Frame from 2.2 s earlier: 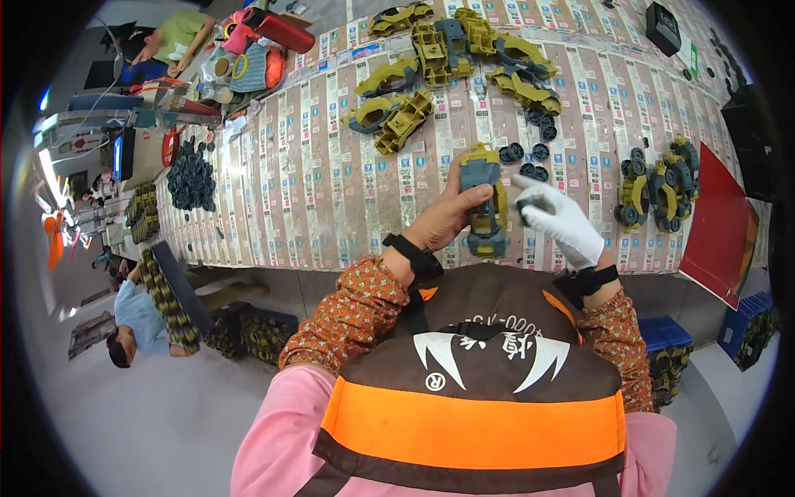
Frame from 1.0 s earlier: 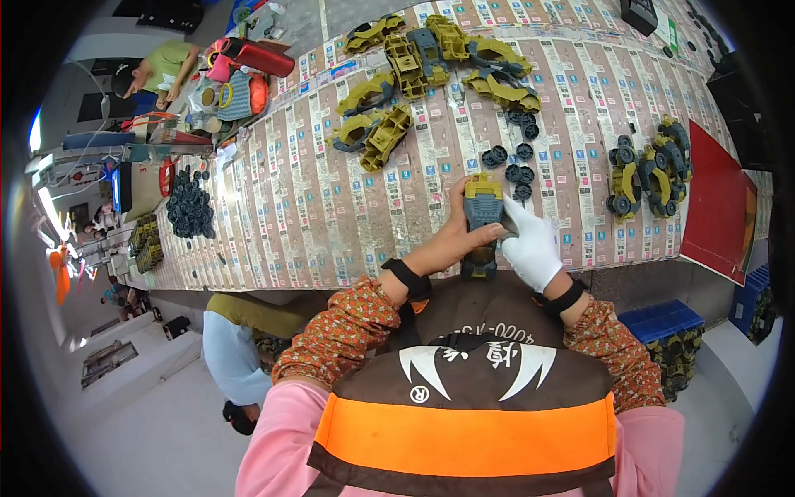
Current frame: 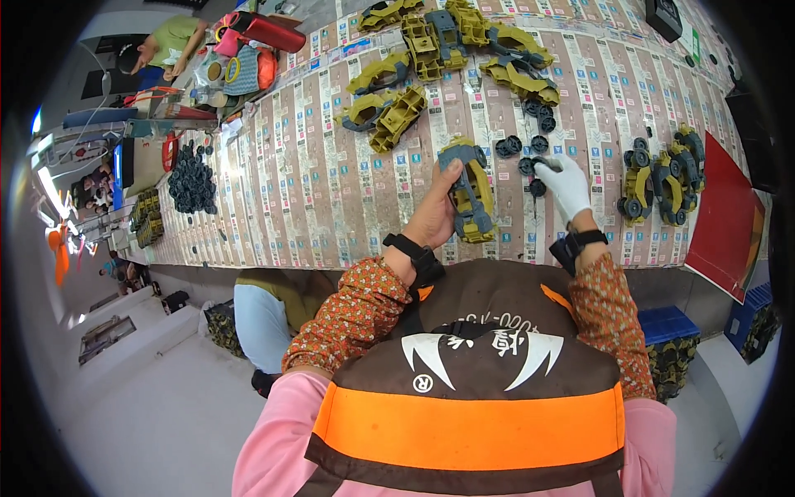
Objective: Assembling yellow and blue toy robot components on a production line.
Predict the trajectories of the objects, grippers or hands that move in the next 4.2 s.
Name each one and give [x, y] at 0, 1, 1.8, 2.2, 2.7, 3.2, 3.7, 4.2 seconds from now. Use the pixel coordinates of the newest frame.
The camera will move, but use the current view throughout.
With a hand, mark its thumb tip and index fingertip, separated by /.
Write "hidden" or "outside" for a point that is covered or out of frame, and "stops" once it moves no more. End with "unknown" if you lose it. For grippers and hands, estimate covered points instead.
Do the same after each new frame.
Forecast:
yellow and blue toy car body: [470, 191] [470, 178] [495, 182] [551, 178] [623, 172] stops
yellow and blue toy car body: [522, 82] [522, 82] [522, 82] [522, 82] [522, 82] [521, 92] [472, 131] [497, 190]
dark toy wheel: [479, 157] [480, 139] hidden hidden hidden hidden hidden hidden
dark toy wheel: [540, 165] [509, 211] [524, 235] hidden hidden hidden hidden hidden
dark toy wheel: [547, 123] [547, 123] [547, 123] [547, 123] [547, 123] [547, 123] [552, 127] [520, 152]
left hand: [458, 163]/[465, 160] [465, 159]/[452, 136] [510, 171]/[472, 126] [552, 179]/[529, 148] [515, 113]/[520, 93] [510, 104]/[514, 77] [478, 137]/[456, 127] [483, 164]/[487, 162]
right hand: [534, 167]/[539, 164] [512, 221]/[510, 209] [522, 239]/[520, 220] [536, 210]/[557, 201] [623, 194]/[650, 179] [570, 182]/[576, 169] [541, 131]/[553, 131] [511, 161]/[515, 147]

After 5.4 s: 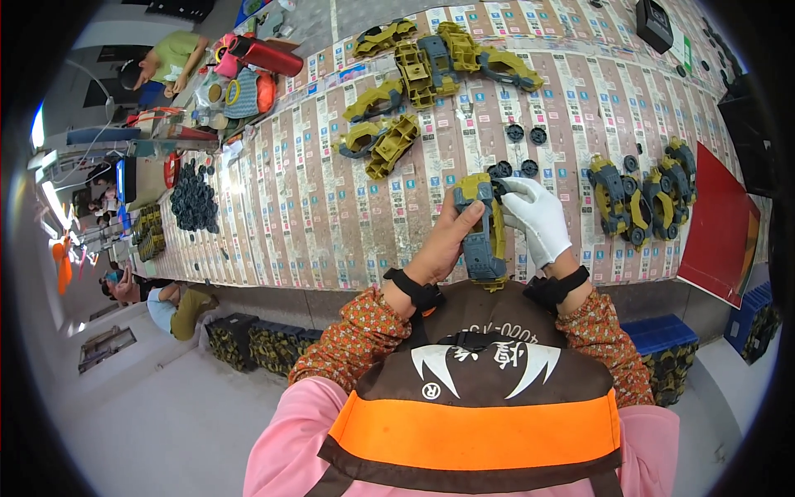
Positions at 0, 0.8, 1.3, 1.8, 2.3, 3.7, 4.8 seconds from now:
yellow and blue toy car body: [481, 231] [491, 229] [456, 214] [445, 200] [452, 200] [480, 231] [457, 215]
dark toy wheel: [498, 189] [514, 201] [472, 173] [440, 155] [445, 156] hidden hidden
dark toy wheel: [514, 132] [514, 132] [515, 132] [493, 188] [493, 213] hidden hidden
left hand: [478, 201]/[476, 185] [499, 214]/[483, 184] [444, 191]/[460, 190] [431, 179]/[449, 176] [439, 179]/[448, 172] [501, 237]/[486, 196] [437, 188]/[458, 183]
right hand: [507, 197]/[502, 181] [512, 209]/[507, 188] [523, 133]/[522, 126] [493, 191]/[494, 176] [495, 221]/[498, 208] [506, 210]/[508, 180] [534, 169]/[534, 155]

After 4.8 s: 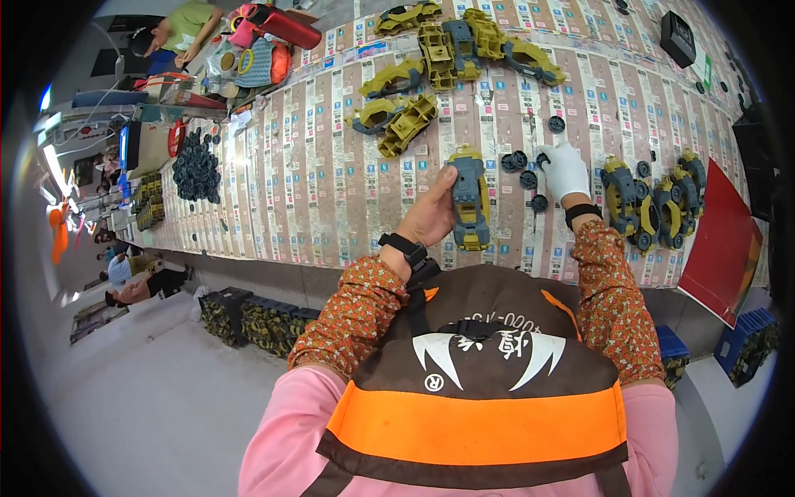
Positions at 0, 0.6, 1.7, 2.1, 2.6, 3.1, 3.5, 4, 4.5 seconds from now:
yellow and blue toy car body: [470, 199] [490, 209] [487, 216] [482, 219] [459, 198] [459, 177] [464, 181] [448, 179] [503, 174]
dark toy wheel: [543, 160] [517, 180] [509, 191] [502, 196] hidden hidden hidden hidden hidden
dark toy wheel: [518, 159] [518, 159] [518, 159] [518, 159] [524, 161] [504, 204] [506, 205] [495, 206] hidden
left hand: [451, 170]/[472, 168] [489, 192]/[485, 161] [489, 200]/[478, 168] [490, 204]/[470, 169] [444, 176]/[460, 169] [451, 163]/[443, 141] [456, 170]/[446, 142] [449, 175]/[415, 138] [521, 185]/[456, 133]
right hand: [546, 163]/[547, 148] [512, 186]/[517, 173] [518, 205]/[511, 179] [506, 199]/[495, 181] [524, 166]/[524, 159] [501, 212]/[501, 191] [504, 213]/[501, 191] [504, 232]/[494, 190] [545, 247]/[529, 193]

